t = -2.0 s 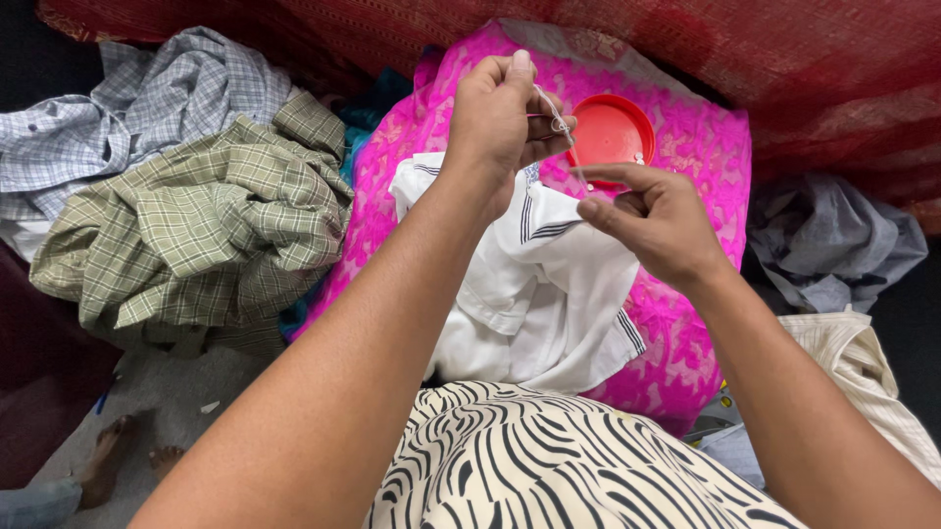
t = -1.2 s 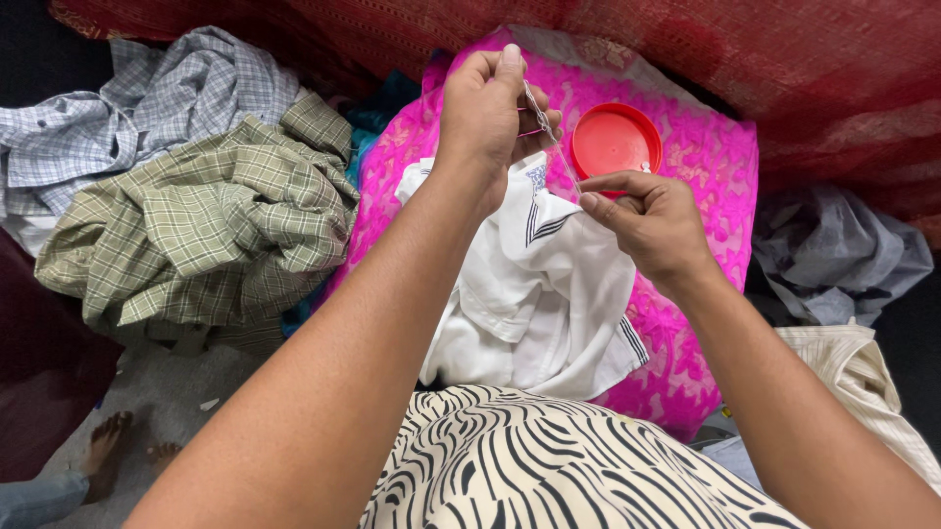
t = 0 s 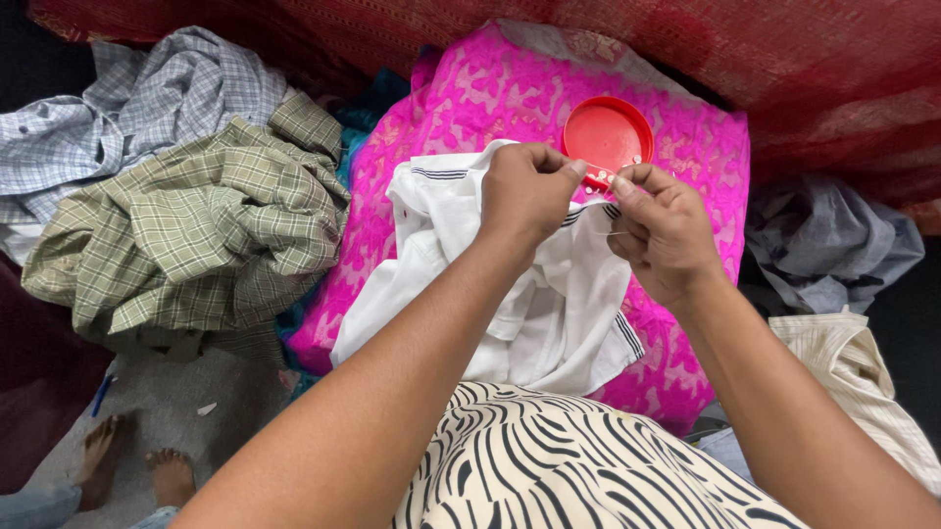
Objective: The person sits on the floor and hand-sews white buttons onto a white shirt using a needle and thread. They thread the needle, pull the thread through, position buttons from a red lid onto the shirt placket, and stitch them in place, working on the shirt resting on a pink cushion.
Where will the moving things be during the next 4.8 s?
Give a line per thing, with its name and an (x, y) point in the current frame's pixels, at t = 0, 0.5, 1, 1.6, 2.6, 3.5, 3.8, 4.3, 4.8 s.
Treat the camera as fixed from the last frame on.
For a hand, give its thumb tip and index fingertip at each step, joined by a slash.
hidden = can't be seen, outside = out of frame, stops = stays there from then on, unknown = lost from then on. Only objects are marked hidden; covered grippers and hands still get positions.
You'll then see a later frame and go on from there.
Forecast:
white shirt with striped trim: (523, 294) (523, 294) (523, 294) (523, 294) (523, 294) (541, 283) (533, 287) (524, 283) (500, 282)
needle with white thread: (598, 179) (611, 160) (629, 186) (611, 140) (639, 147) (762, 187) (754, 181) (757, 178) hidden
left hand: (581, 168)/(568, 180) (550, 118)/(554, 139) (588, 169)/(571, 170) (586, 105)/(625, 148) (566, 134)/(597, 125) (585, 127)/(564, 114) (573, 246)/(576, 220) (509, 213)/(510, 201) (433, 191)/(441, 163)
right hand: (623, 184)/(620, 186) (660, 193)/(657, 198) (689, 200)/(694, 210) (640, 190)/(623, 162) (700, 159)/(688, 195) (867, 172)/(877, 170) (897, 159)/(901, 143) (938, 148)/(936, 144) unknown

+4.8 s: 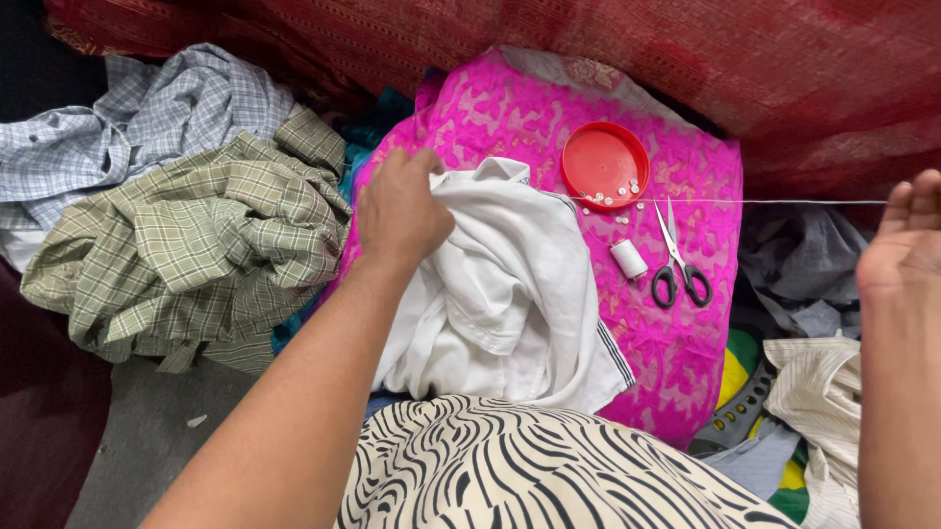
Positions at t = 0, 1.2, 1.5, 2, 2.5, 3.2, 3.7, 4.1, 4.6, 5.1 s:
white shirt with striped trim: (497, 287) (522, 286) (516, 288) (514, 290) stops
needle with white thread: hidden (769, 215) (705, 207) (602, 215) (598, 222) (588, 217) (597, 220) stops
left hand: (432, 195)/(440, 169) (529, 204)/(539, 185) (583, 233)/(562, 214) (594, 215)/(586, 207) (587, 224)/(579, 209) (579, 218)/(572, 205) (576, 217)/(575, 207) (571, 205)/(567, 193) (581, 219)/(574, 206) (586, 223)/(579, 211)

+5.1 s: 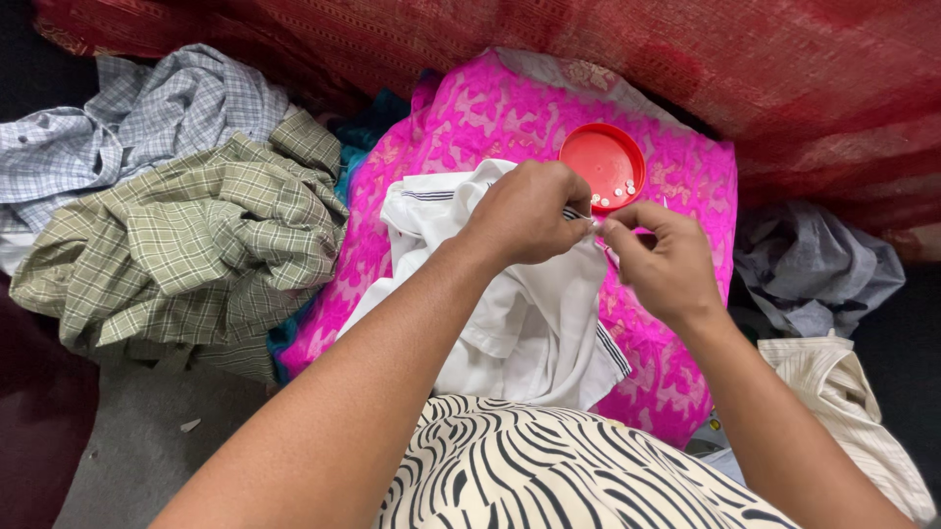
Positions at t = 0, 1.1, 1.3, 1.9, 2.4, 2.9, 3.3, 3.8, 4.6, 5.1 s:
white shirt with striped trim: (512, 301) (516, 296) (512, 295) (518, 299) (532, 300) (539, 292) (537, 294) (548, 296) (543, 297) (542, 301)
needle with white thread: (598, 225) (587, 207) (579, 193) (564, 211) (600, 178) (589, 175) (612, 206) (610, 187) (631, 216) (624, 227)
left hand: (585, 228)/(578, 217) (581, 190)/(568, 195) (571, 177)/(562, 192) (555, 182)/(559, 199) (597, 153)/(584, 166) (569, 132)/(569, 149) (612, 202)/(600, 205) (598, 153)/(587, 171) (618, 213)/(594, 209) (620, 229)/(605, 225)
right hand: (607, 224)/(607, 228) (603, 236)/(586, 235) (605, 238)/(588, 238) (601, 246)/(587, 241) (616, 233)/(616, 230) (638, 229)/(639, 207) (629, 236)/(634, 213) (649, 223)/(657, 204) (655, 231)/(660, 215) (654, 231)/(659, 213)

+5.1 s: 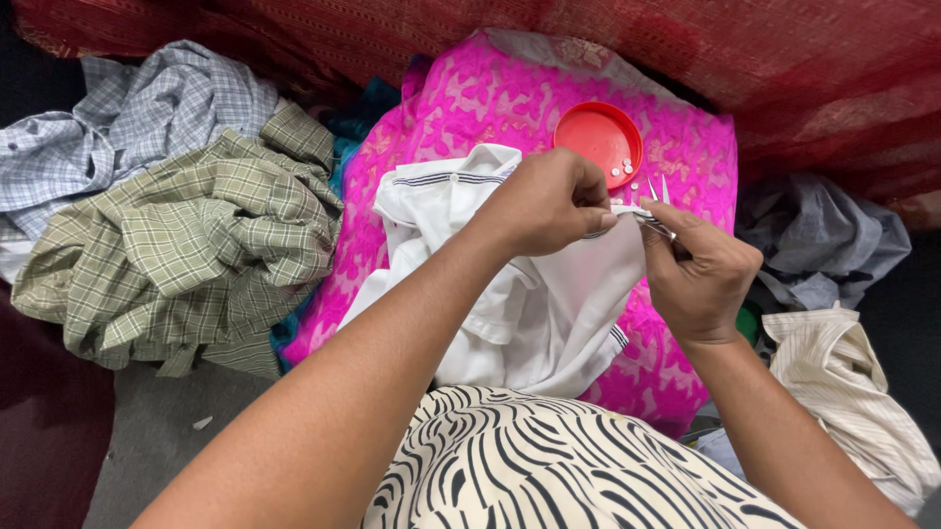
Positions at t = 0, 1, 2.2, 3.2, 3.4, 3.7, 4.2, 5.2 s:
white shirt with striped trim: (522, 294) (514, 296) (483, 267) stops
needle with white thread: (617, 215) (615, 236) (672, 208) (624, 177) (624, 184) (676, 206) (666, 211) (641, 209)
left hand: (613, 216)/(598, 213) (610, 243)/(585, 208) (662, 217)/(649, 198) (505, 95)/(489, 121) (501, 98)/(487, 107) (638, 158)/(617, 156) (656, 222)/(644, 190) (625, 215)/(619, 200)
right hand: (649, 217)/(653, 198) (611, 236)/(618, 210) (697, 188)/(691, 205) (750, 198)/(737, 197) (752, 195)/(741, 191) (738, 184)/(727, 180) (733, 175)/(721, 168) (676, 218)/(665, 201)

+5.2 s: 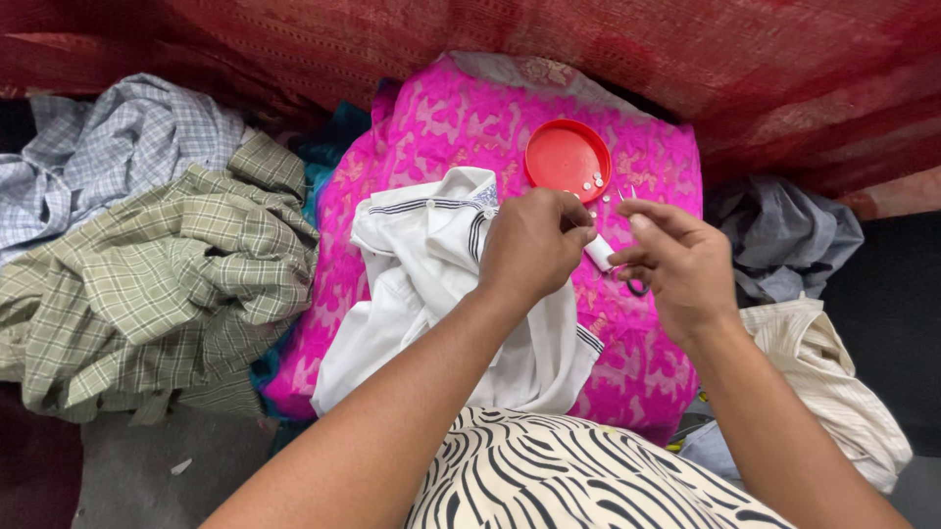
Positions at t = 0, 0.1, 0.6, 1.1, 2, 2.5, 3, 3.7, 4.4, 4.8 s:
white shirt with striped trim: (456, 287) (456, 287) (456, 287) (456, 287) (495, 300) (487, 313) (475, 310) stops
needle with white thread: (606, 220) (586, 227) (586, 231) (583, 227) (592, 216) (578, 214) (592, 208) (641, 177) (554, 221) (532, 222)
left hand: (591, 227)/(585, 213) (587, 231)/(585, 197) (544, 168)/(535, 151) (490, 169)/(465, 182) (555, 220)/(550, 209) (571, 241)/(575, 224) (548, 229)/(552, 193) (505, 229)/(503, 197) (494, 202)/(491, 182) (511, 206)/(509, 188)
right hand: (639, 228)/(628, 212) (605, 232)/(592, 223) (677, 208)/(672, 211) (687, 208)/(676, 206) (624, 206)/(613, 201) (594, 197)/(585, 197) (639, 184)/(631, 186) (686, 165)/(678, 170) (583, 223)/(572, 216) (546, 232)/(538, 224)

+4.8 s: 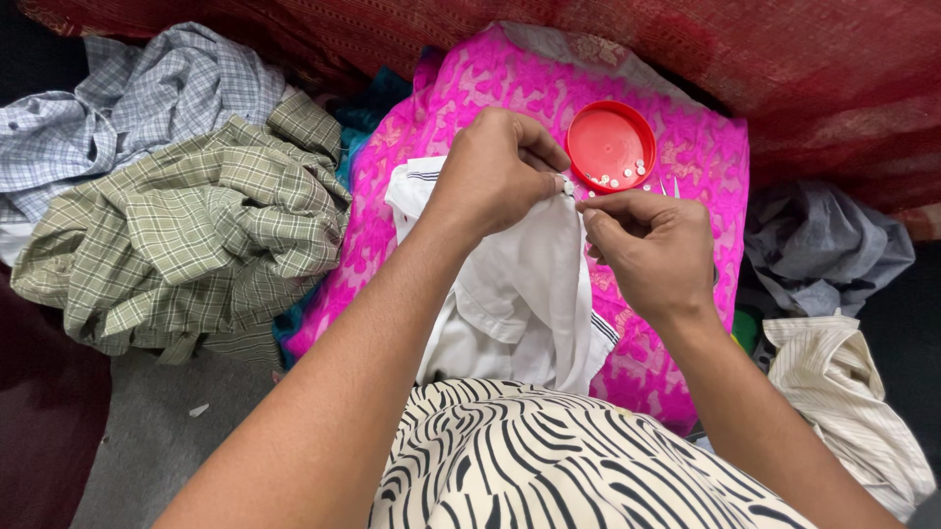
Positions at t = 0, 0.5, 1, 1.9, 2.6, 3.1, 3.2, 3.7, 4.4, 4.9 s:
white shirt with striped trim: (512, 282) (511, 283) (477, 271) (528, 301) (511, 287) (516, 290) (518, 290) (532, 290) (521, 292) (522, 294)
needle with white thread: (576, 203) (574, 207) (607, 209) (644, 208) (749, 227) (654, 186) (668, 181) (645, 199) (616, 217) (655, 202)
left hand: (556, 185)/(555, 166) (552, 178)/(560, 158) (610, 213)/(595, 205) (633, 212)/(639, 188) (570, 189)/(575, 161) (598, 207)/(609, 181) (600, 208)/(610, 181) (609, 226)/(622, 195) (607, 208)/(615, 182) (619, 211)/(623, 187)
right hand: (591, 214)/(583, 206) (588, 219)/(582, 208) (598, 196)/(587, 206) (658, 189)/(636, 183) (885, 161)/(876, 165) (680, 169)/(669, 181) (687, 168)/(675, 179) (671, 173)/(657, 181) (622, 223)/(612, 222) (674, 200)/(673, 210)

